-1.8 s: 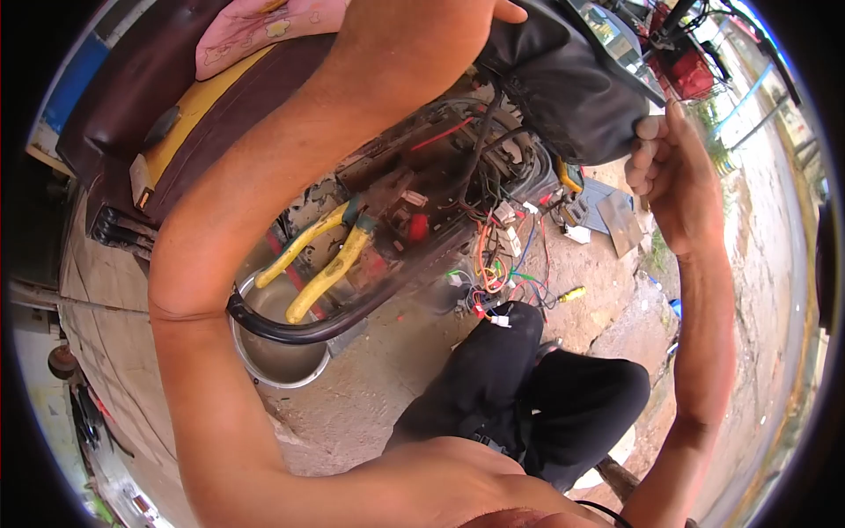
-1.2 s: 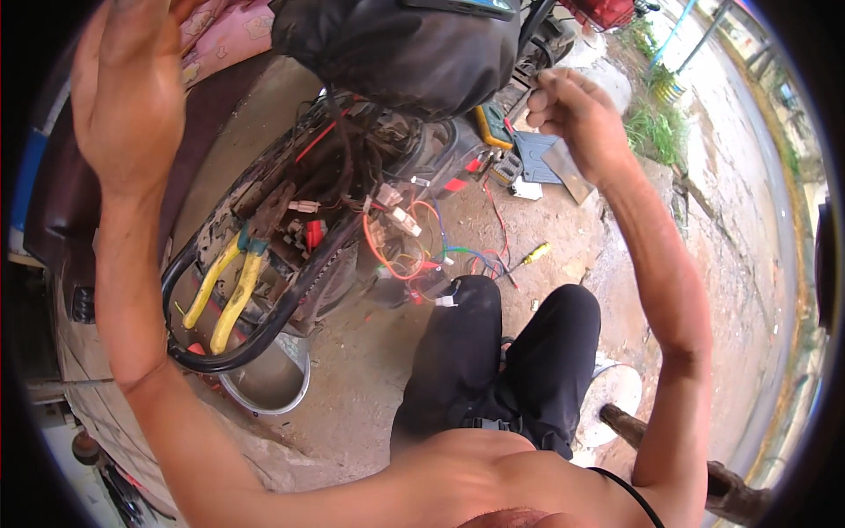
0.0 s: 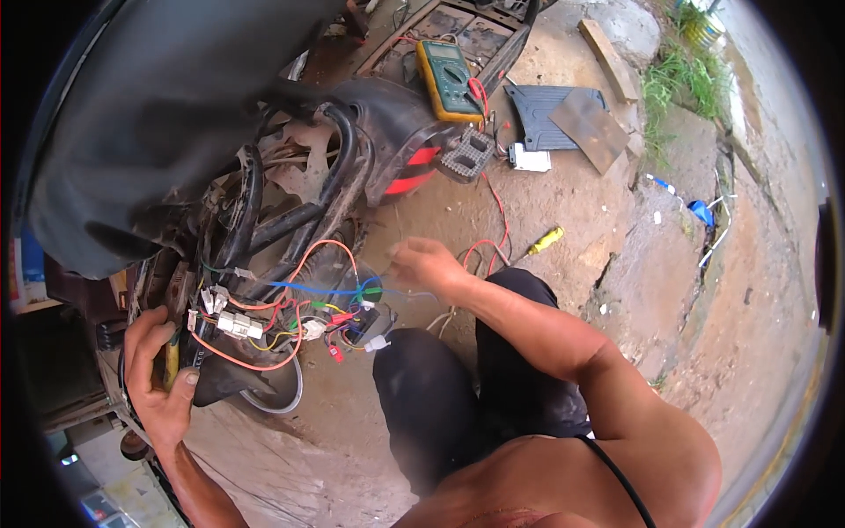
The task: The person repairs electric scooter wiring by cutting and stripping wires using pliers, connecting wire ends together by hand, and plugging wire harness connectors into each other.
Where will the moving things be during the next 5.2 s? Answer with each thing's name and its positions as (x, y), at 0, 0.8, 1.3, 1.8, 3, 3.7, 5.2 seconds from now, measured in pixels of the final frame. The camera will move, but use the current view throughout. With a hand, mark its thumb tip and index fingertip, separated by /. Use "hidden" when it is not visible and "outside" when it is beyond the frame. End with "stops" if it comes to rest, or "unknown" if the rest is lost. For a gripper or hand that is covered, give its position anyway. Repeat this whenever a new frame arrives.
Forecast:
small black module with wires: (371, 322) (371, 322) (371, 322) (371, 326) (367, 443) (380, 427) (381, 403)
left hand: (197, 376)/(170, 329) (169, 353)/(165, 320) (188, 356)/(176, 322) (207, 367)/(181, 339) (205, 368)/(177, 342) (200, 372)/(175, 344) (194, 359)/(182, 344)
right hand: (394, 252)/(394, 259) (438, 252)/(429, 249) (412, 306)/(409, 285) (390, 332)/(377, 299) (399, 427)/(379, 384) (406, 417)/(401, 382) (404, 400)/(395, 361)

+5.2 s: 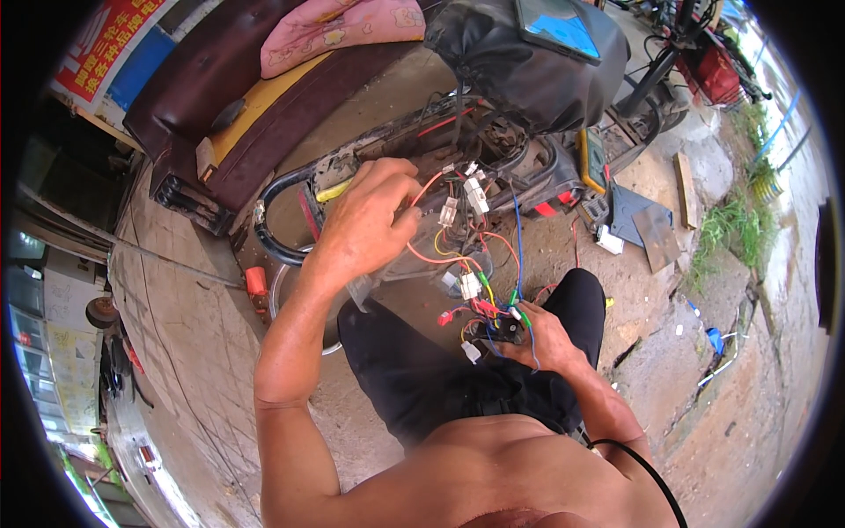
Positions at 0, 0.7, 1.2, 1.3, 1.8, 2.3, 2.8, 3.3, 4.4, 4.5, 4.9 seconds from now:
small black module with wires: (506, 329) (503, 325) (502, 326) (500, 327) (498, 327) (485, 326) (481, 308) hidden (509, 287) stops
finned metal controller with cables: (610, 242) (610, 242) (610, 242) (610, 242) (610, 242) (610, 242) (610, 242) (610, 242) (615, 244) (609, 234) (621, 256)
left hand: (409, 213)/(412, 195) (409, 215)/(412, 196) (412, 215)/(417, 189) (414, 216)/(418, 190) (414, 218)/(417, 192) (400, 210)/(409, 187) (400, 211)/(410, 187) (391, 213)/(407, 187) (412, 222)/(397, 195) stops
right hand: (502, 347)/(508, 314) (498, 343)/(508, 312) (497, 344)/(506, 314) (496, 345)/(504, 313) (493, 347)/(498, 315) (487, 342)/(496, 314) (483, 326)/(490, 302) (540, 289)/(539, 280) (596, 229)/(594, 226) (608, 233)/(606, 230) (639, 246)/(642, 232)

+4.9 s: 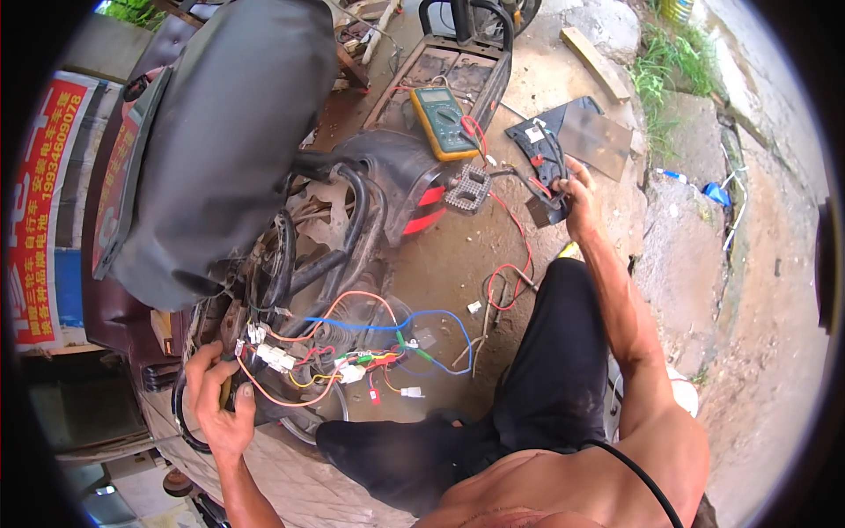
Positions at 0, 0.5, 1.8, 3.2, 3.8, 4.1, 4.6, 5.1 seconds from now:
finned metal controller with cables: (548, 207) (530, 301) (298, 450) (267, 446) (286, 447) (296, 463) (296, 458) (300, 449)
left hand: (249, 389)/(232, 368) (239, 390)/(223, 370) (181, 399)/(209, 385) (185, 406)/(201, 394) (210, 413)/(221, 404) (197, 412)/(212, 407) (212, 416)/(223, 406) (253, 436)/(253, 423)
right hand: (563, 183)/(560, 160) (580, 284)/(554, 229) (276, 429)/(251, 384) (241, 420)/(239, 407) (256, 420)/(250, 403) (252, 427)/(244, 410) (259, 430)/(252, 413) (286, 436)/(269, 406)

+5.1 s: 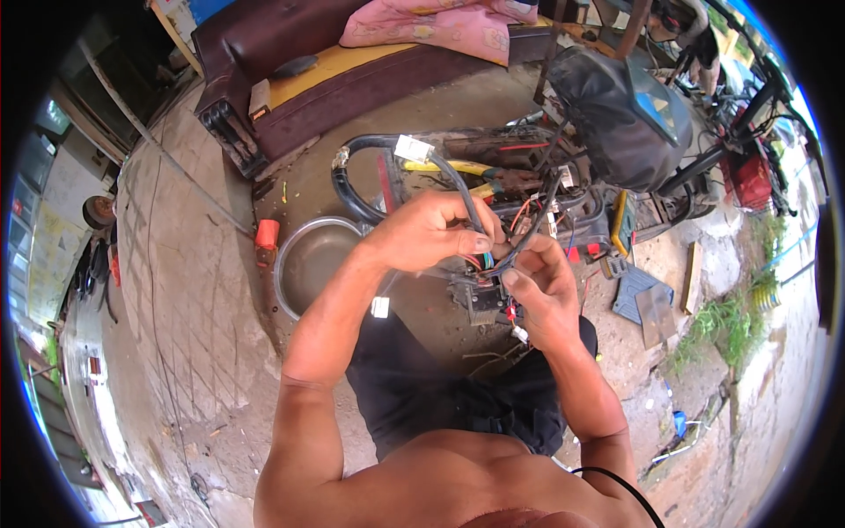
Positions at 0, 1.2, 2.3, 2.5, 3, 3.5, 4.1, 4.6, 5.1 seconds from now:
finned metal controller with cables: (481, 293) (522, 288) (509, 343) (518, 326) (533, 357) (530, 362) (517, 370) stops
left hand: (487, 248)/(489, 240) (521, 295)/(515, 285) (527, 328)/(527, 315) (532, 320)/(525, 312) (530, 363)/(518, 356) (522, 366)/(520, 360) (514, 369)/(511, 365) (508, 366)/(508, 362) (508, 355)/(512, 354)
right hand: (509, 273)/(520, 245) (584, 251)/(569, 237) (592, 278)/(586, 276) (600, 288)/(593, 286) (577, 348)/(593, 319) (538, 370)/(542, 355) (527, 372)/(528, 368) (524, 368)/(525, 359) (514, 377)/(517, 374)

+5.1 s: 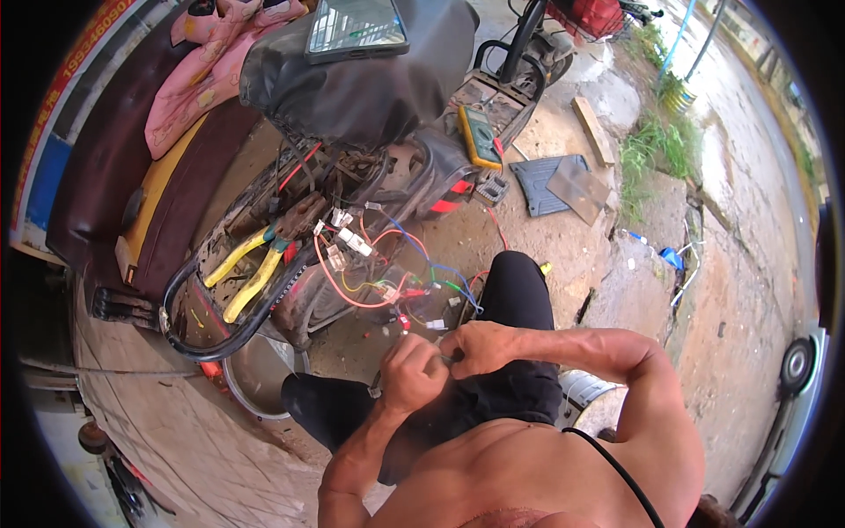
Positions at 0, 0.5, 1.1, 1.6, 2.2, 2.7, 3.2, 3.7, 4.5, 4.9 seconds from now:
yellow-handled pliers: (264, 251) (264, 251) (264, 251) (266, 247) (181, 264) (400, 384) (416, 373) (419, 364) stops
finned metal controller with cables: (446, 359) (438, 360) (438, 348) (423, 363) (412, 357) (418, 346) (430, 334) (427, 328) (420, 333) (418, 333)
left hand: (432, 356)/(433, 355) (431, 356)/(432, 351) (427, 353)/(428, 342) (259, 275)/(244, 248) (193, 302)/(202, 300) (408, 397)/(410, 397) (419, 386)/(422, 391) (424, 379)/(429, 380) (424, 380)/(427, 380) (425, 377)/(422, 380)
right hand: (455, 369)/(457, 363) (440, 362)/(443, 360) (447, 363)/(446, 361) (428, 369)/(431, 366) (412, 363)/(412, 360) (423, 352)/(422, 343) (433, 345)/(431, 331) (432, 342)/(434, 330) stops

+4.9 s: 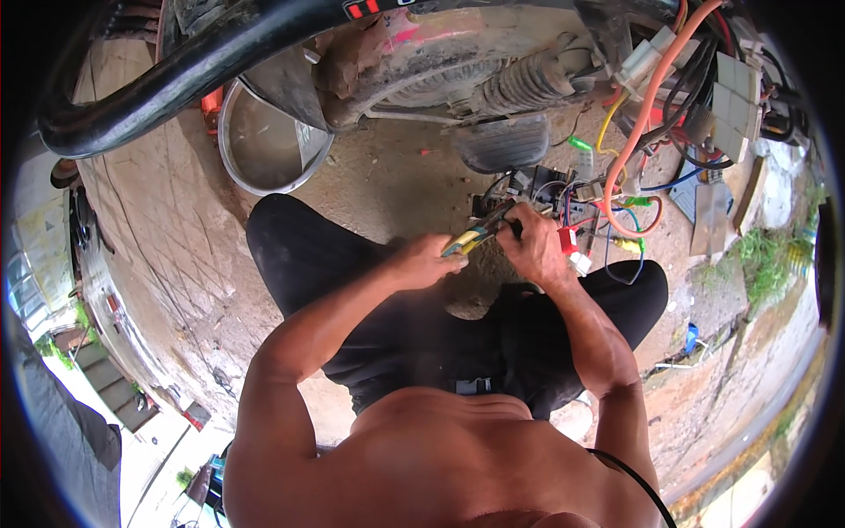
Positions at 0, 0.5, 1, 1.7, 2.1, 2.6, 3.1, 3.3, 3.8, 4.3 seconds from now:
yellow-handled pliers: (471, 238) (472, 235) (477, 235) (475, 235) (473, 238) (472, 238) (471, 238) (467, 238) (458, 236) (441, 224)
finned metal controller with cables: (499, 209) (501, 205) (504, 202) (506, 207) (501, 207) (499, 208) (499, 209) (494, 209) (509, 233) (500, 210)
left hand: (464, 262)/(456, 260) (468, 255)/(450, 248) (465, 257)/(455, 245) (472, 256)/(457, 246) (475, 258)/(469, 259) (474, 255)/(465, 259) (473, 254)/(466, 253) (469, 253)/(458, 254) (471, 249)/(460, 254) (456, 244)/(453, 244)
right hand: (507, 227)/(513, 222) (509, 222)/(516, 216) (507, 228)/(515, 227) (508, 222)/(514, 222) (503, 225)/(511, 224) (502, 227)/(508, 226) (501, 228)/(507, 222) (498, 227)/(502, 222) (491, 223)/(499, 211) (480, 213)/(484, 207)

